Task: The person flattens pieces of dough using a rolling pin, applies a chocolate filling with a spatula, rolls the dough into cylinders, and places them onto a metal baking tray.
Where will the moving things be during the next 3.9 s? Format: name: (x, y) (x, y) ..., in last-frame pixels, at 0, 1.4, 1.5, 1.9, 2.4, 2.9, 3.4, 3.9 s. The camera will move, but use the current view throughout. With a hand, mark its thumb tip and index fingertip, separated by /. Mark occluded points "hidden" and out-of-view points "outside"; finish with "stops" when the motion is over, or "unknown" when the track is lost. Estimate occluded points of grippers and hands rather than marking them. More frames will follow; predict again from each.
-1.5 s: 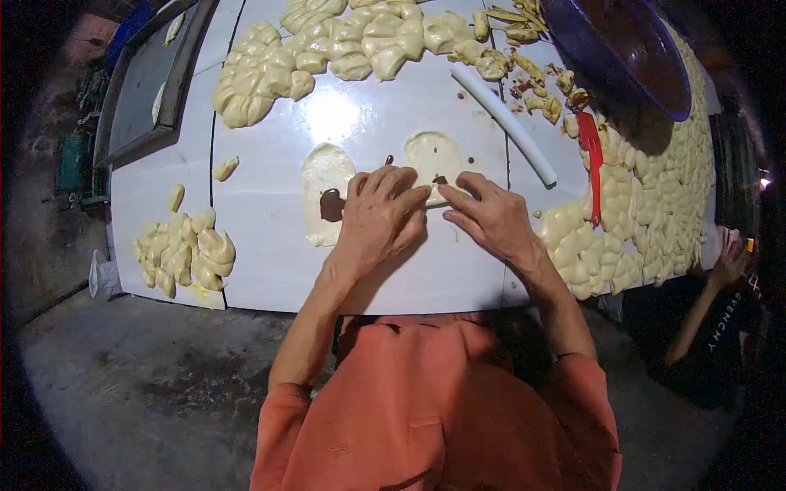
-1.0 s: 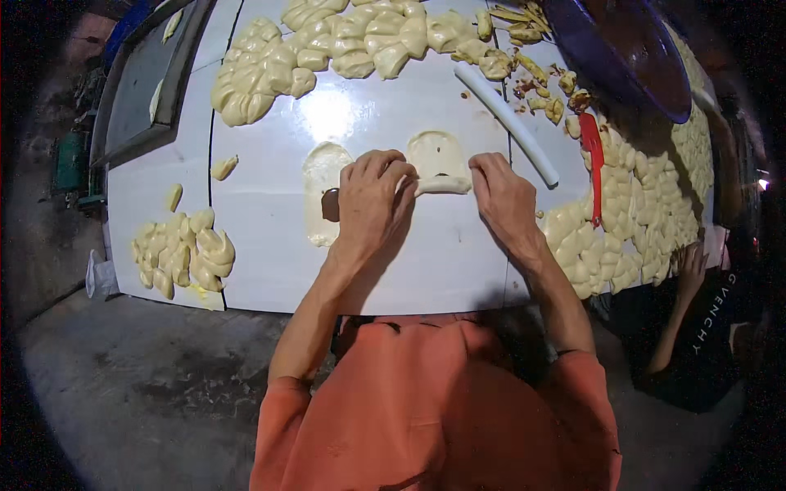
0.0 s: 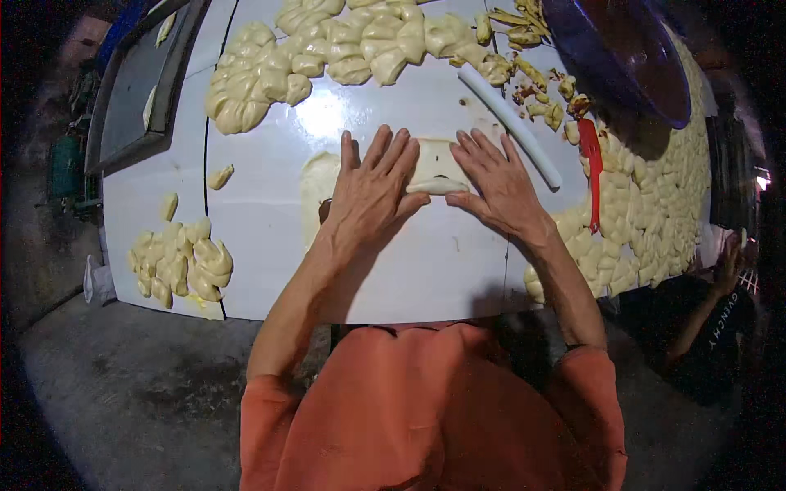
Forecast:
red spatula: (593, 163) (593, 163) (593, 163) (593, 163) (593, 163) (593, 163) (589, 148) (595, 162)
chocolate-filled dough piece: (436, 176) (430, 148) (428, 146) (446, 189) (453, 190) stops
banana strip: hidden hidden hidden hidden (526, 80) (508, 93) (442, 148) (443, 148)
left hand: (422, 198)/(410, 142) (419, 163)/(419, 145) (414, 159)/(412, 142) (420, 213)/(428, 180) (382, 216)/(382, 184) (378, 217)/(376, 187) (399, 177)/(396, 153) (421, 137)/(415, 135)
right hand: (450, 200)/(457, 144) (453, 164)/(448, 138) (446, 160)/(441, 138) (474, 184)/(471, 163) (529, 80)/(533, 76) (511, 105)/(510, 101) (571, 145)/(585, 135) (588, 174)/(602, 173)

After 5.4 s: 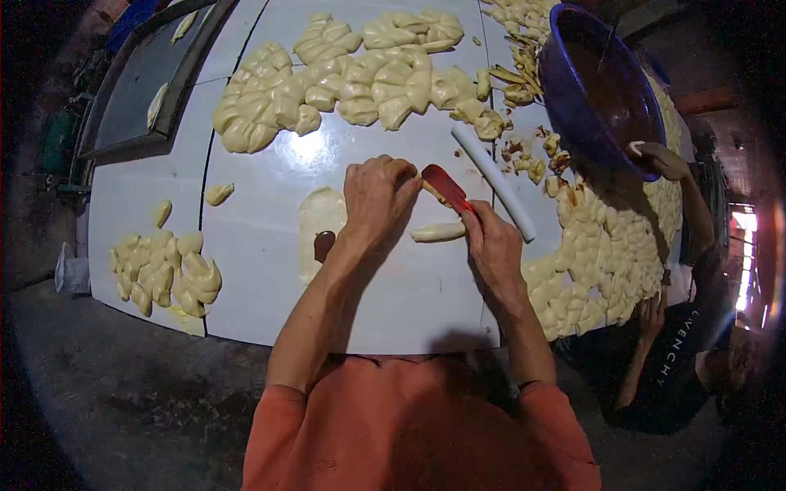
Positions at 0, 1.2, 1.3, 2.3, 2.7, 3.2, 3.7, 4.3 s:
red spatula: (457, 199) (457, 195) (457, 195) (458, 188) (455, 200) (440, 223) (564, 219) (557, 224)
banana strip: (434, 191) (434, 189) (433, 189) (438, 183) (436, 196) (444, 177) stops
small banana slice: hidden hidden hidden hidden hidden (399, 246) (338, 252) (338, 254)
left hand: (419, 182)/(411, 177) (421, 181)/(411, 176) (421, 181)/(412, 176) (421, 181)/(413, 177) (422, 207)/(423, 181) (386, 250)/(393, 238) (330, 265)/(330, 246) (324, 268)/(321, 255)
right hand: (465, 213)/(469, 207) (466, 211)/(468, 207) (467, 211)/(470, 207) (467, 201)/(470, 201) (462, 210)/(461, 225) (460, 229)/(457, 237) (567, 232)/(581, 220) (354, 259)/(354, 248)

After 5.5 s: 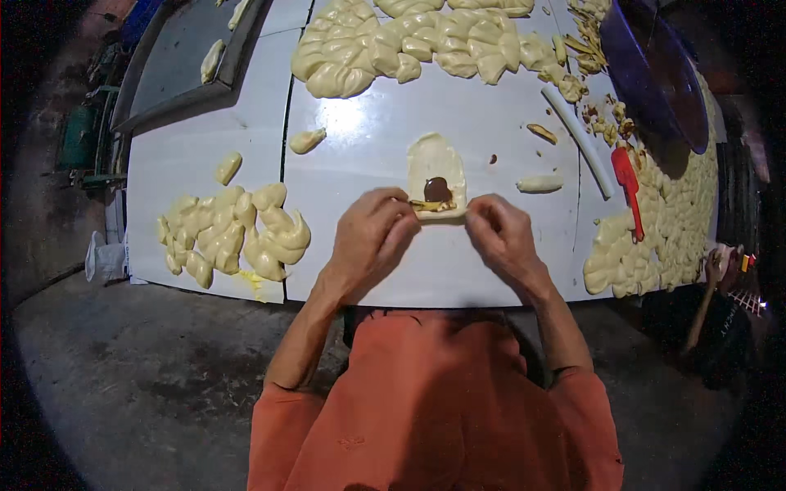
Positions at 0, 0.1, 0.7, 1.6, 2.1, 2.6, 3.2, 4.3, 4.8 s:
chocolate-filled dough piece: (437, 182) (438, 178) (437, 171) (435, 163) (434, 153) (436, 144) (432, 136) (531, 161) (525, 163)
left hand: (412, 219)/(409, 212) (404, 199)/(400, 194) (417, 209)/(413, 195) (436, 196)/(423, 140) (406, 179)/(405, 161) (411, 162)/(416, 144) (413, 147)/(414, 128) (510, 171)/(511, 151) (510, 184)/(504, 177)
right hand: (470, 217)/(470, 208) (472, 200)/(473, 192) (452, 207)/(458, 194) (440, 191)/(448, 140) (460, 177)/(460, 156) (459, 164)/(455, 138) (456, 148)/(452, 131) (548, 176)/(543, 154) (544, 189)/(546, 177)

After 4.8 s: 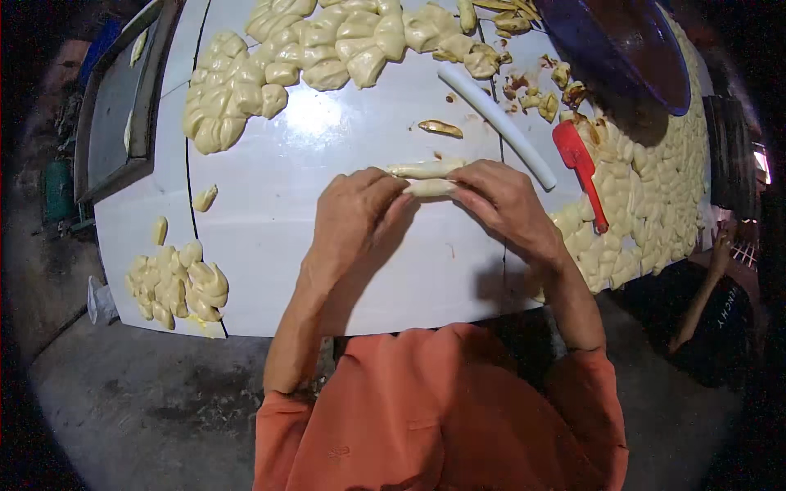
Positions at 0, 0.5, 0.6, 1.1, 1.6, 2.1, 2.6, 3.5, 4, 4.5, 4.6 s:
chocolate-filled dough piece: (429, 188) (435, 181) (437, 178) (357, 197) (128, 159) (133, 135) (127, 138) (117, 145) stops
chocolate-filled dough piece: (425, 169) (431, 167) (435, 166) (358, 184) (128, 155) (132, 134) (125, 138) (111, 144) stops
left hand: (408, 198)/(400, 192) (408, 187)/(408, 167) (406, 182)/(406, 167) (331, 214)/(325, 198) (124, 176)/(122, 169) (127, 144)/(122, 140) (113, 158)/(104, 150) (163, 325)/(152, 311) (183, 317)/(167, 293) (221, 256)/(211, 224) (233, 234)/(223, 200)
right hand: (457, 195)/(458, 180) (452, 192)/(451, 156) (460, 184)/(452, 157) (399, 186)/(384, 164) (141, 127)/(134, 128) (128, 119)/(133, 109) (114, 142)/(118, 126) (342, 296)/(357, 261) (409, 231)/(449, 189) (382, 122)/(407, 100) (376, 78)/(395, 56)

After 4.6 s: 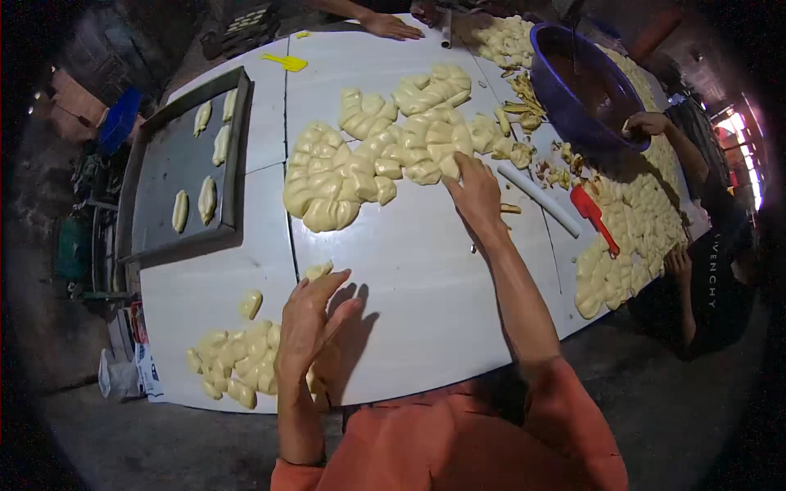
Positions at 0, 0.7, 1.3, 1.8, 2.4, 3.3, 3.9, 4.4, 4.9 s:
white rolling pin: (540, 200) (540, 200) (540, 200) (540, 200) (540, 200) (540, 200) (540, 195) (444, 297) (410, 247)
plain dough piece: (451, 169) (465, 177) (442, 308) (430, 301) (423, 307) (427, 299) (430, 298) (428, 292) (428, 292)
left hand: (355, 302)/(343, 272) (431, 229)/(426, 205) (436, 313)/(431, 300) (440, 331)/(426, 298) (425, 339)/(405, 304) (448, 340)/(413, 295) (445, 348)/(418, 308) (431, 340)/(398, 306) (379, 226)/(353, 196)
right hand: (449, 176)/(459, 158) (459, 182)/(473, 173) (441, 301)/(437, 301) (450, 302)/(453, 269) (562, 197)/(561, 183) (438, 352)/(430, 297) (533, 222)/(542, 198) (463, 302)/(454, 276) (413, 225)/(410, 184)

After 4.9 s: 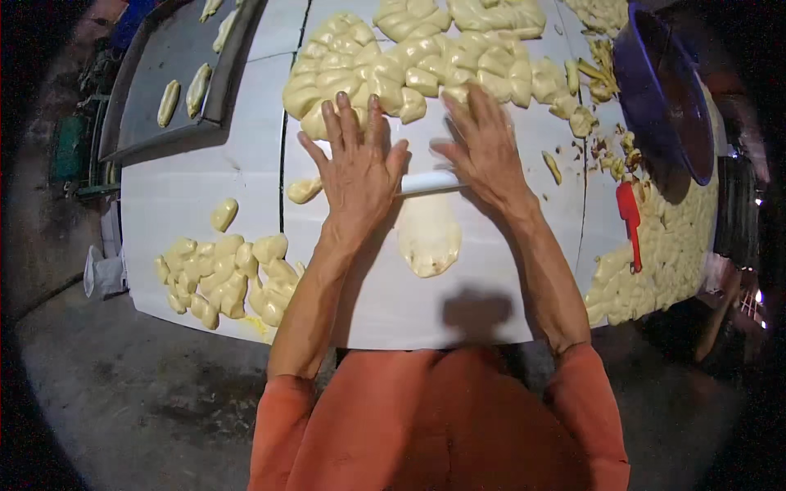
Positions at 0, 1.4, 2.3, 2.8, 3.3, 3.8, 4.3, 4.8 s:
white rolling pin: (426, 183) (433, 181) (507, 163) (502, 157) (502, 157) (502, 157) (510, 143) (512, 236)
plain dough piece: hidden hidden hidden (487, 97) (530, 240) (516, 235) (510, 230) (511, 230)
left hand: (394, 148)/(371, 105) (399, 147)/(377, 107) (433, 227)/(411, 180) (456, 111)/(465, 78) (452, 119)/(464, 83) (514, 278)/(511, 227) (502, 272)/(498, 224) (497, 274)/(487, 229)
right hand: (437, 158)/(446, 108) (453, 153)/(462, 114) (471, 146)/(484, 137) (486, 99)/(494, 99) (530, 239)/(532, 224) (499, 279)/(519, 227) (540, 183)/(552, 166) (547, 247)/(553, 218)

